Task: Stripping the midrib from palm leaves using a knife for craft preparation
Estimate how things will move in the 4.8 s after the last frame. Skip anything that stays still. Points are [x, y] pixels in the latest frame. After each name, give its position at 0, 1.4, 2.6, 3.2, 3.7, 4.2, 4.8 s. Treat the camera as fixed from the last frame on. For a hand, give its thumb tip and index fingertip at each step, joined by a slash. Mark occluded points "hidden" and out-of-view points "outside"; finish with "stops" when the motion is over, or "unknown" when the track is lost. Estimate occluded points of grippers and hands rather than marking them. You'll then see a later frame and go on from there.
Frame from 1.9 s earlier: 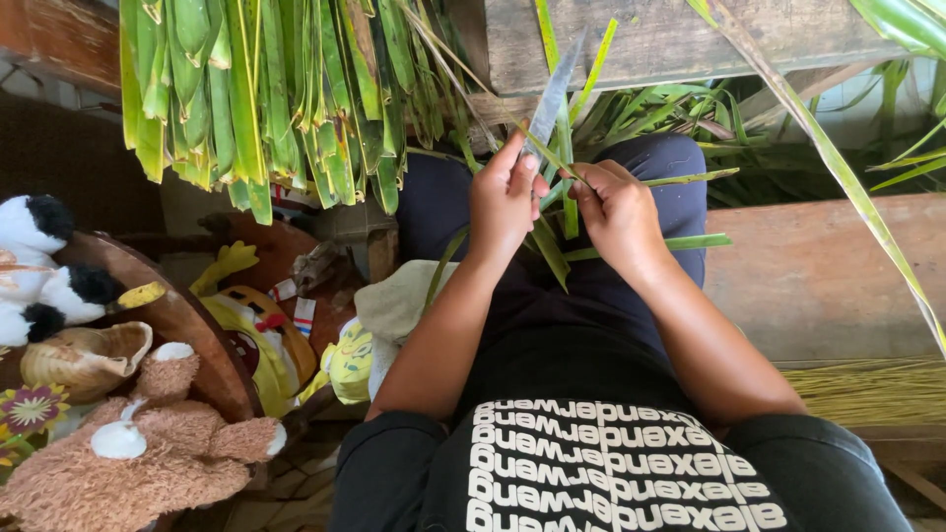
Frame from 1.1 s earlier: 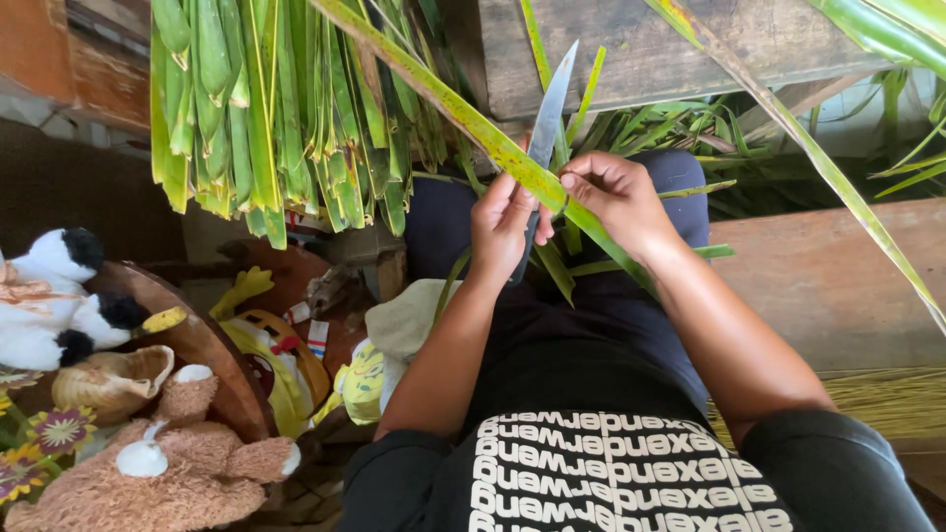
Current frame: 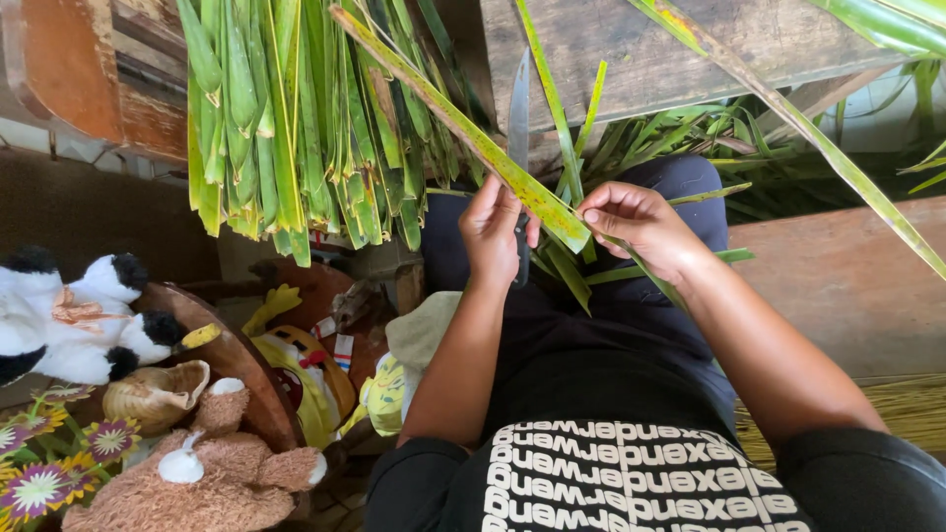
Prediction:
knife with black handle: [519, 160] [507, 150] [491, 141] [490, 133] [497, 142] [495, 159] [580, 195]
palm leaflet with thin midrib: [544, 204] [529, 187] [508, 172] [510, 164] [534, 140] [565, 186] [563, 196]
brown-edged torn palm leaf strip: hidden hidden hidden hidden [449, 128] [467, 156] [467, 156]
left hand: [512, 188]/[501, 153] [506, 183]/[486, 148] [493, 170]/[470, 141] [491, 169]/[470, 141] [499, 173]/[464, 125] [493, 174]/[466, 129] [567, 223]/[563, 190]
right hand: [585, 213]/[583, 213] [564, 194]/[562, 197] [520, 170]/[520, 170] [523, 165]/[522, 163] [561, 159]/[556, 159] [602, 213]/[595, 214] [611, 226]/[605, 232]

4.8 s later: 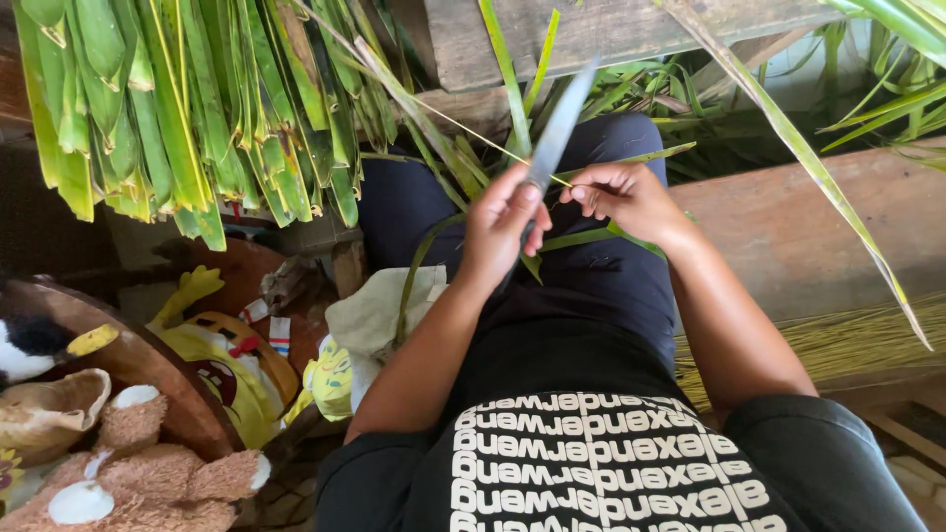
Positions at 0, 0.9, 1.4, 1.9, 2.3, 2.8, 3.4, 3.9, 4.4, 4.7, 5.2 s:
knife with black handle: [544, 160] [514, 159] [451, 141] [497, 148] [559, 200] [560, 199] [554, 187] [547, 185] [544, 176] [524, 162] [527, 158]
palm leaflet with thin midrib: [525, 161] [535, 170] [499, 148] [470, 116] [474, 91] [484, 93] [492, 113] [488, 101] [506, 95] [498, 100] [500, 103]
left hand: [531, 191]/[526, 154] [506, 185]/[508, 143] [458, 167]/[448, 136] [491, 179]/[493, 144] [544, 220]/[542, 165] [546, 218]/[545, 159] [542, 205]/[543, 159] [533, 200]/[538, 162] [529, 195]/[529, 158] [511, 180]/[508, 143] [520, 183]/[514, 145]
right hand: [575, 192]/[568, 199] [555, 199]/[553, 196] [568, 204]/[557, 161] [555, 207]/[557, 212] [578, 181]/[572, 189] [575, 175]/[573, 178] [559, 171]/[564, 187] [557, 177]/[569, 200] [560, 182]/[559, 195] [558, 183]/[548, 188] [553, 185]/[539, 157]

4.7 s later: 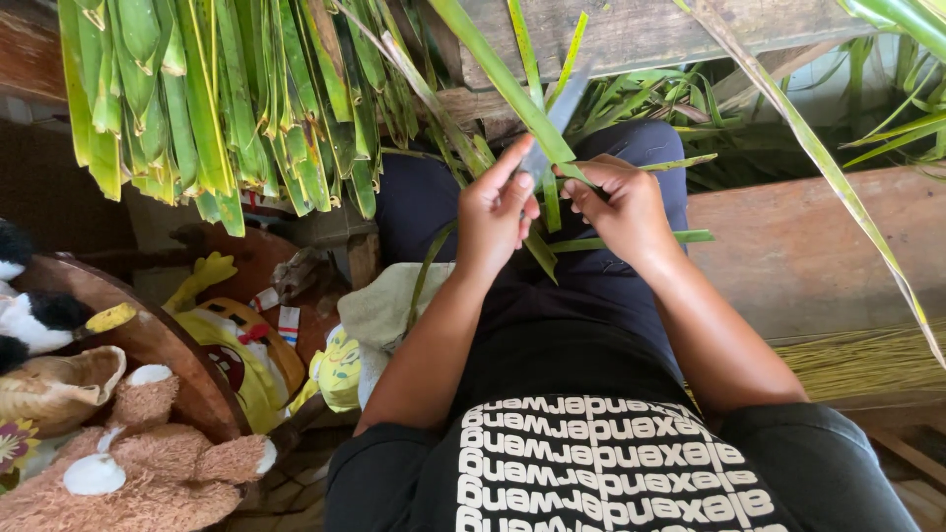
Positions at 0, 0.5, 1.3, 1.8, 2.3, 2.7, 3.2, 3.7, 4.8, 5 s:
knife with black handle: [540, 160] [543, 156] [483, 129] [511, 134] [480, 124] [459, 120] [475, 115] [479, 117] [507, 158] [541, 174]
palm leaflet with thin midrib: [517, 96] [518, 99] [489, 121] [504, 128] [491, 132] [483, 130] [485, 124] [501, 109] [530, 139] [522, 138]
left hand: [526, 177]/[524, 140] [535, 181]/[530, 142] [484, 151]/[465, 112] [506, 161]/[493, 125] [479, 151]/[458, 116] [463, 141]/[442, 105] [474, 140]/[453, 106] [477, 141]/[439, 97] [500, 164]/[471, 110] [530, 185]/[522, 138]
right hand: [573, 182]/[563, 187] [568, 184]/[555, 155] [584, 162]/[545, 152] [544, 163]/[533, 160] [546, 170]/[536, 165] [551, 171]/[540, 176] [535, 155]/[524, 151] [542, 141]/[535, 140] [569, 173]/[562, 149] [550, 193]/[549, 144]

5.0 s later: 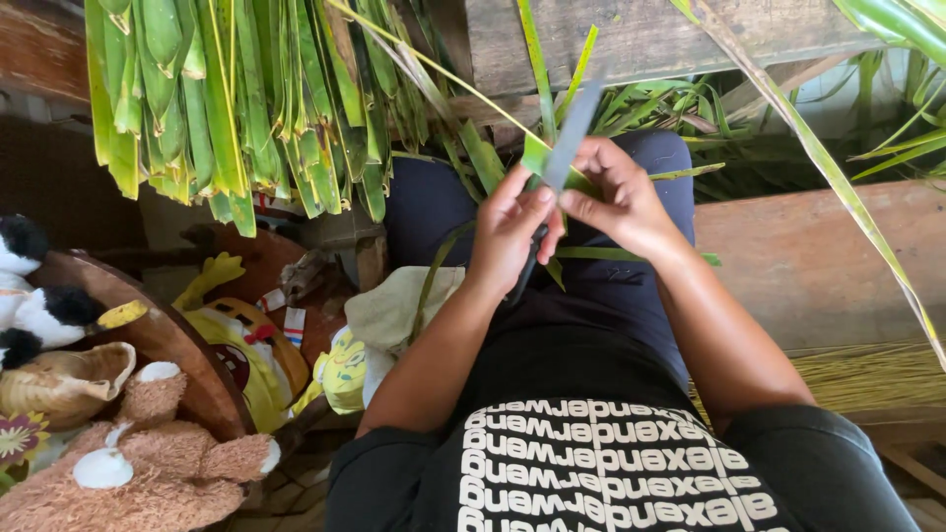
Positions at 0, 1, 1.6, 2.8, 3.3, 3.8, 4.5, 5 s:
knife with black handle: [553, 180] [566, 198] [552, 180] [550, 183] [564, 185] [585, 189] [537, 177] [525, 156]
palm leaflet with thin midrib: [535, 145] [523, 154] [514, 155] [524, 150] [529, 141] [552, 145] [514, 146] [519, 151]
left hand: [543, 191]/[535, 144] [559, 212]/[554, 158] [546, 192]/[542, 155] [537, 200]/[527, 153] [548, 203]/[548, 150] [558, 210]/[564, 150] [524, 194]/[520, 150] [514, 176]/[508, 146]
right hand: [561, 200]/[562, 151] [581, 169]/[585, 188] [570, 181]/[569, 189] [577, 183]/[572, 193] [587, 196]/[579, 199] [598, 206]/[587, 206] [557, 195]/[548, 195] [564, 198]/[551, 180]

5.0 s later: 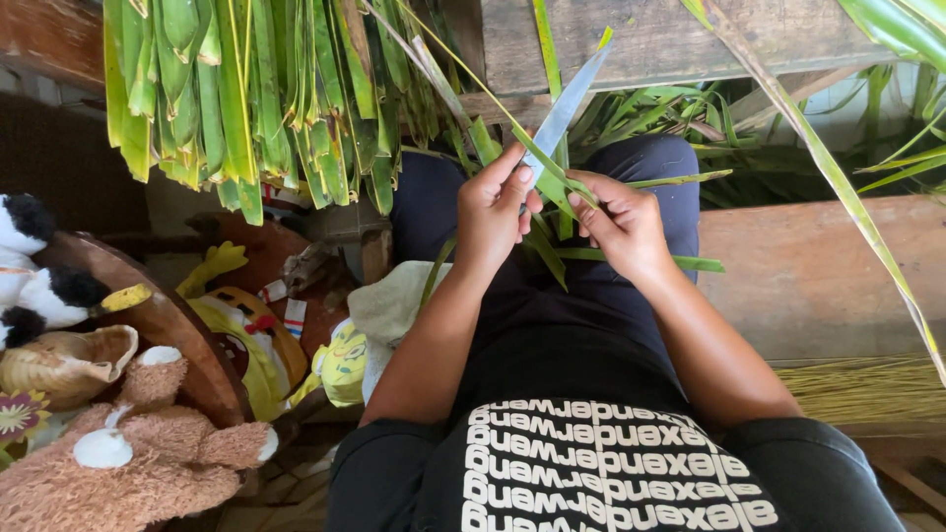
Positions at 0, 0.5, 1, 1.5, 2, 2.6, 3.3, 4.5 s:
knife with black handle: [538, 154] [538, 148] [511, 128] [555, 168] [577, 183] [565, 183] [547, 165] [520, 155]
palm leaflet with thin midrib: [532, 148] [547, 154] [570, 135] [549, 131] [559, 138] [547, 142] [536, 150] [495, 154]
left hand: [526, 173]/[521, 143] [529, 160]/[526, 127] [508, 153]/[484, 101] [547, 185]/[545, 138] [563, 200]/[565, 147] [545, 206]/[550, 155] [524, 199]/[530, 159] [539, 178]/[532, 158]
right hand: [576, 197]/[564, 179] [581, 189]/[572, 169] [594, 172]/[588, 164] [583, 172]/[578, 178] [593, 166]/[585, 195] [584, 167]/[564, 165] [567, 168]/[565, 194] [557, 216]/[556, 226]

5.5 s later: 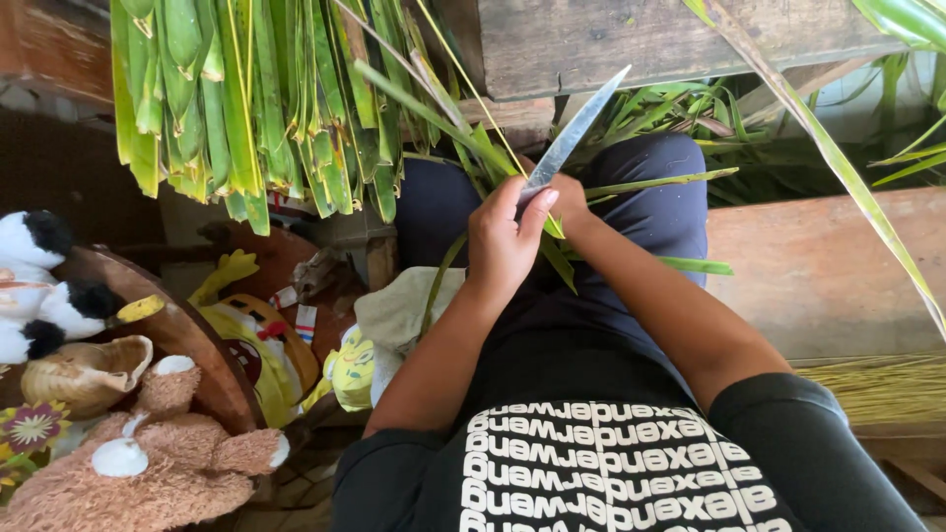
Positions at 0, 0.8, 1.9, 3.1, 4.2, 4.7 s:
knife with black handle: [544, 171] [538, 177] [555, 191] [564, 182] [570, 187] [547, 166]
palm leaflet with thin midrib: [500, 136] [495, 140] [703, 237] [694, 278] [713, 297] [707, 292]
left hand: [559, 194]/[539, 186] [554, 198]/[535, 188] [544, 208]/[526, 149] [550, 203]/[499, 129] [556, 209]/[511, 122] [537, 190]/[509, 124]
right hand: [534, 186]/[541, 185] [541, 206]/[518, 152] [604, 175]/[602, 156] [586, 187]/[578, 184] [579, 202]/[573, 191] [577, 202]/[568, 196]

